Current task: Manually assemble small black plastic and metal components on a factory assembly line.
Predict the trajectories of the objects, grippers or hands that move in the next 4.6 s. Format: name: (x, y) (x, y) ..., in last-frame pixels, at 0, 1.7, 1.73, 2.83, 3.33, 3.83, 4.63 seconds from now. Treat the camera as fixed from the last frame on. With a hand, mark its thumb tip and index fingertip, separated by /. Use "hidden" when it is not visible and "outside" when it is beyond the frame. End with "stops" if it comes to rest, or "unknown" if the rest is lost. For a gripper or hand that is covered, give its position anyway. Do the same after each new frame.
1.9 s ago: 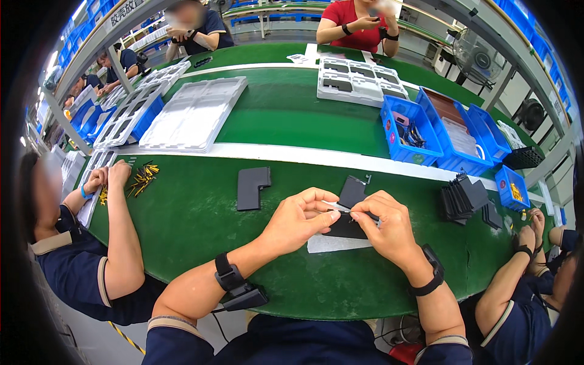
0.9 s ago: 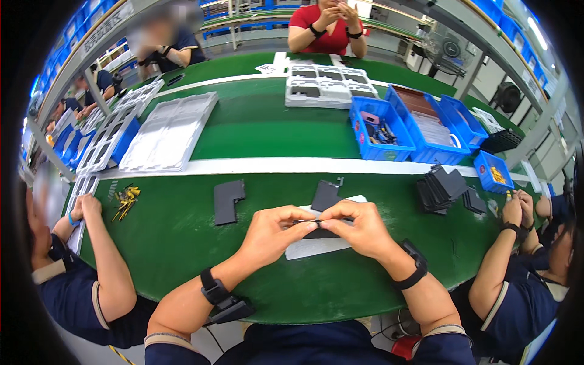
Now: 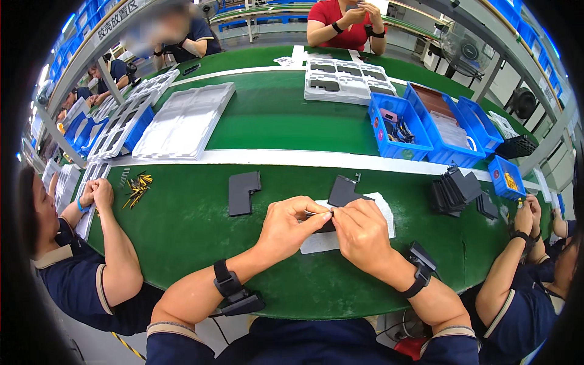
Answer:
black L-shaped battery cell: (327, 224) (286, 195) (278, 192) (240, 192) stops
black L-shaped battery cell: (343, 192) (351, 194) (351, 194) (348, 195) (335, 220) (324, 224) (344, 226)
left hand: (327, 215)/(327, 212) (286, 177)/(278, 154) (279, 172)/(271, 151) (291, 187)/(291, 170) (322, 211)/(320, 206) (316, 216)/(315, 211) (334, 216)/(338, 208)
right hand: (337, 220)/(336, 212) (363, 207)/(364, 190) (364, 208)/(364, 190) (359, 211)/(361, 205) (341, 213)/(346, 202) (334, 216)/(334, 211) (357, 216)/(353, 212)

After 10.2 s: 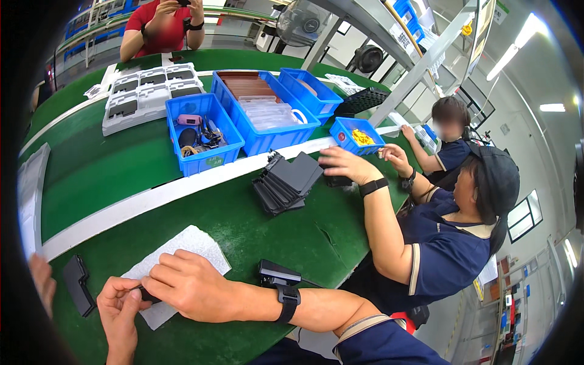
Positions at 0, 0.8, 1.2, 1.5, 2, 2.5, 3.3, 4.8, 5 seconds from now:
black L-shaped battery cell: (149, 294) (161, 287) (176, 283) (180, 280) (180, 277) (176, 276) (160, 272) (167, 282) (165, 281)
left hand: (136, 291)/(136, 286) (146, 286)/(148, 280) (158, 274)/(157, 262) (166, 267)/(166, 265) (167, 263)/(167, 263) (162, 262)/(163, 261) (135, 239)/(138, 237) unknown
right hand: (166, 292)/(151, 279) (162, 280)/(160, 275) (179, 267)/(179, 263) (177, 267)/(174, 260) (174, 262)/(174, 258) (170, 261)/(169, 256) (170, 255)/(167, 251) (169, 265)/(166, 259) (169, 265)/(166, 259)

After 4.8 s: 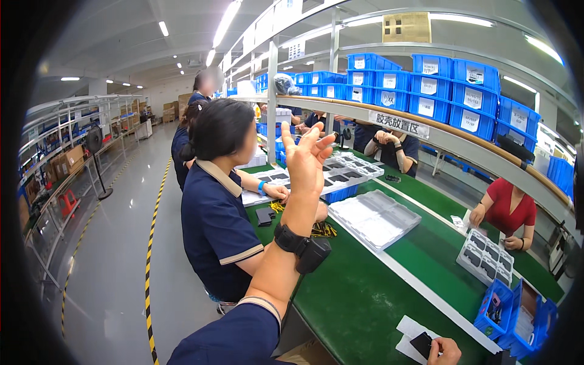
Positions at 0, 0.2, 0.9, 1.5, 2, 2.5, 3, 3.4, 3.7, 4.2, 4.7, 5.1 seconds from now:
left hand: (313, 131)/(285, 123) (305, 122)/(277, 120) (439, 310)/(443, 306) (424, 341)/(425, 339) stops

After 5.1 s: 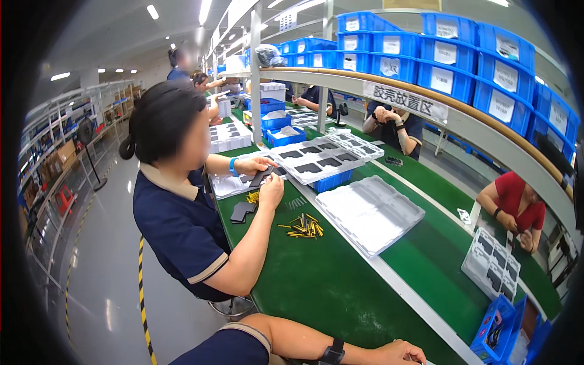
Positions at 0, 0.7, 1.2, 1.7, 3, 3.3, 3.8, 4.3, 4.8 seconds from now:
left hand: outside/(420, 364) (425, 363)/(429, 361) (425, 357)/(429, 351) (441, 323)/(449, 305) outside/(421, 364) outside/(422, 363) outside/(421, 364) outside/(423, 364) (411, 363)/(412, 359)
right hand: outside outside outside (435, 364)/(437, 360) outside outside outside outside outside

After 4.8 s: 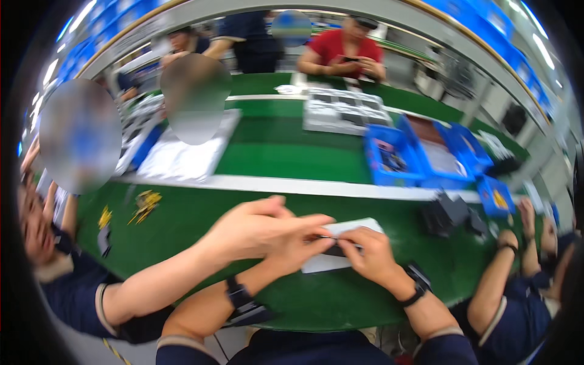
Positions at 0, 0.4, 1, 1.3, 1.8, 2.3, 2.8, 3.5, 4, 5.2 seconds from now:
black L-shaped battery cell: (334, 249) (331, 248) (339, 251) (342, 249) (342, 249) (346, 249) (343, 251) stops
left hand: (329, 241)/(328, 237) (326, 240)/(326, 235) (337, 242)/(338, 238) (337, 239)/(338, 235) (339, 240)/(339, 233) (342, 238)/(341, 236) (340, 241)/(340, 236) stops
right hand: (343, 241)/(343, 238) (341, 242)/(340, 239) (348, 242)/(348, 239) (349, 239)/(351, 237) (350, 240)/(354, 239) (355, 237)/(359, 237) (352, 240)/(356, 239) stops

